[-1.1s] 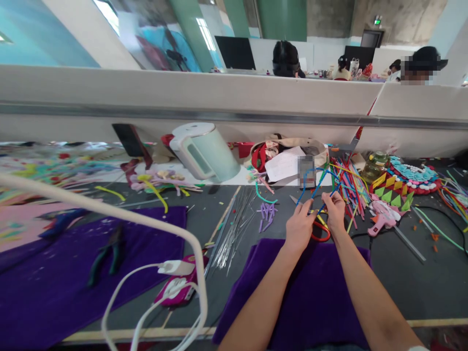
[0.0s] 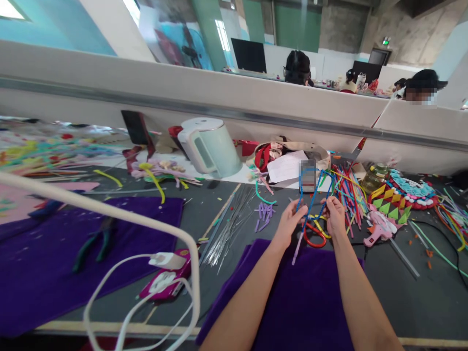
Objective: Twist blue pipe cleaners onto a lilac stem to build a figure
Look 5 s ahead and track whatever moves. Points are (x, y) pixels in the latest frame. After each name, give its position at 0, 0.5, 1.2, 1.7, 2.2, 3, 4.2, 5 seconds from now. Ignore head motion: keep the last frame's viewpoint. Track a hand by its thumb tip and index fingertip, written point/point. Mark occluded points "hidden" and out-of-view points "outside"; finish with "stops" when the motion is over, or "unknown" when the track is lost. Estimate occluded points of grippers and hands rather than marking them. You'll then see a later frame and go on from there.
blue pipe cleaner figure with lilac stem: (312, 205) (310, 213) (296, 217) (301, 220) (294, 216) (298, 219) (302, 222) (296, 221)
left hand: (307, 207)/(305, 201) (294, 205)/(313, 203) (309, 212)/(309, 215) (313, 213)/(313, 216) (308, 209)/(306, 212) (313, 214)/(315, 215) stops
right hand: (327, 200)/(327, 204) (322, 203)/(323, 205) (308, 207)/(308, 210) (308, 206)/(307, 206) (314, 202)/(314, 205) (311, 203)/(312, 207) (308, 206)/(310, 208) (311, 203)/(310, 206)

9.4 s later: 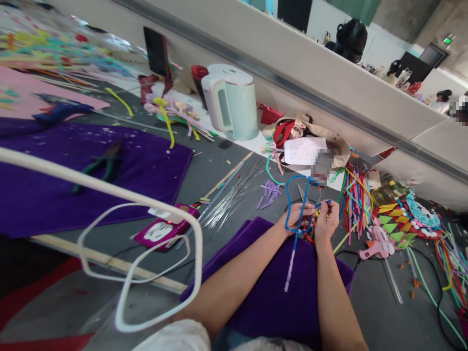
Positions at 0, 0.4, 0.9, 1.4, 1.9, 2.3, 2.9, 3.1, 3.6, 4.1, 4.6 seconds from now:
right hand: (326, 204)/(324, 205) (332, 203)/(329, 207) (324, 203)/(323, 204) (329, 200)/(322, 201) (321, 204)/(334, 195) (321, 203)/(325, 201) (318, 205)/(320, 195) (318, 204)/(319, 198) (319, 204)/(317, 204) (326, 202)/(324, 204) (322, 203)/(321, 203)

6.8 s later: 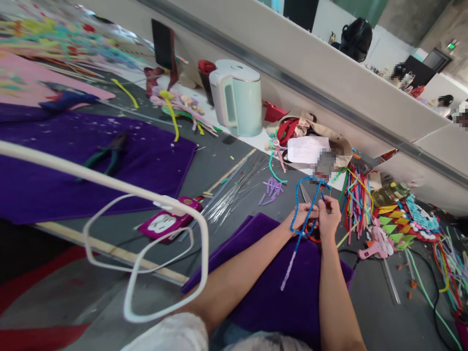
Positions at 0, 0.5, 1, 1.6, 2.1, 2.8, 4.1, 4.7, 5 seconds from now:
blue pipe cleaner figure with lilac stem: (309, 213) (303, 209) (304, 207) (322, 197) (323, 197) (327, 204) (329, 198) (329, 191) (325, 193)
left hand: (324, 212)/(321, 213) (319, 209)/(319, 207) (318, 206)/(320, 208) (321, 215)/(323, 211) (322, 219)/(323, 213) (324, 227)/(324, 216) (313, 208)/(312, 197) (317, 210)/(314, 203) (321, 214)/(317, 204)
right hand: (323, 202)/(324, 198) (330, 201)/(328, 203) (333, 200)/(332, 203) (346, 202)/(344, 207) (342, 203)/(336, 207) (349, 204)/(341, 207) (349, 205)/(346, 205) (339, 206)/(334, 206) (336, 205)/(336, 202)

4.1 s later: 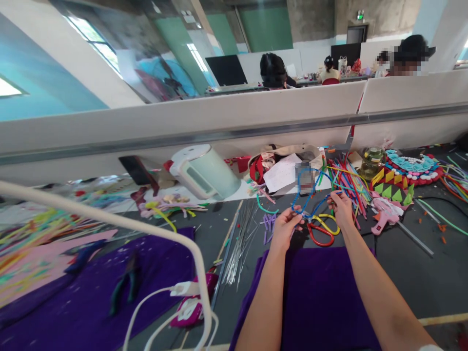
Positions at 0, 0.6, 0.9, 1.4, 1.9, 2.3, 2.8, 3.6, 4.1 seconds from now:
blue pipe cleaner figure with lilac stem: (313, 199) (308, 194) (306, 197) (305, 197) (302, 197) (297, 200) (295, 201) (289, 228) (299, 233)
left hand: (303, 216)/(300, 207) (308, 216)/(304, 211) (312, 217)/(307, 210) (313, 217)/(309, 210) (304, 213)/(299, 202) (307, 214)/(296, 199) (302, 212)/(297, 200) (295, 209)/(296, 206) (310, 216)/(312, 215)
right hand: (333, 193)/(333, 195) (322, 200)/(321, 202) (321, 201)/(321, 198) (319, 204)/(317, 200) (317, 204)/(317, 195) (312, 207)/(311, 201) (311, 207)/(310, 199) (302, 228)/(303, 222) (310, 207)/(310, 207)

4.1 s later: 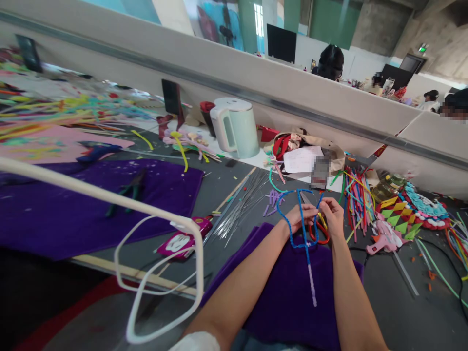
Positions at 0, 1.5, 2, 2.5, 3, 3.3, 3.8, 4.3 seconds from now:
right hand: (323, 203)/(322, 203) (319, 204)/(319, 207) (317, 204)/(317, 207) (318, 204)/(319, 208) (313, 206)/(312, 202) (316, 206)/(315, 204) (325, 202)/(323, 204) (322, 202)/(322, 203)

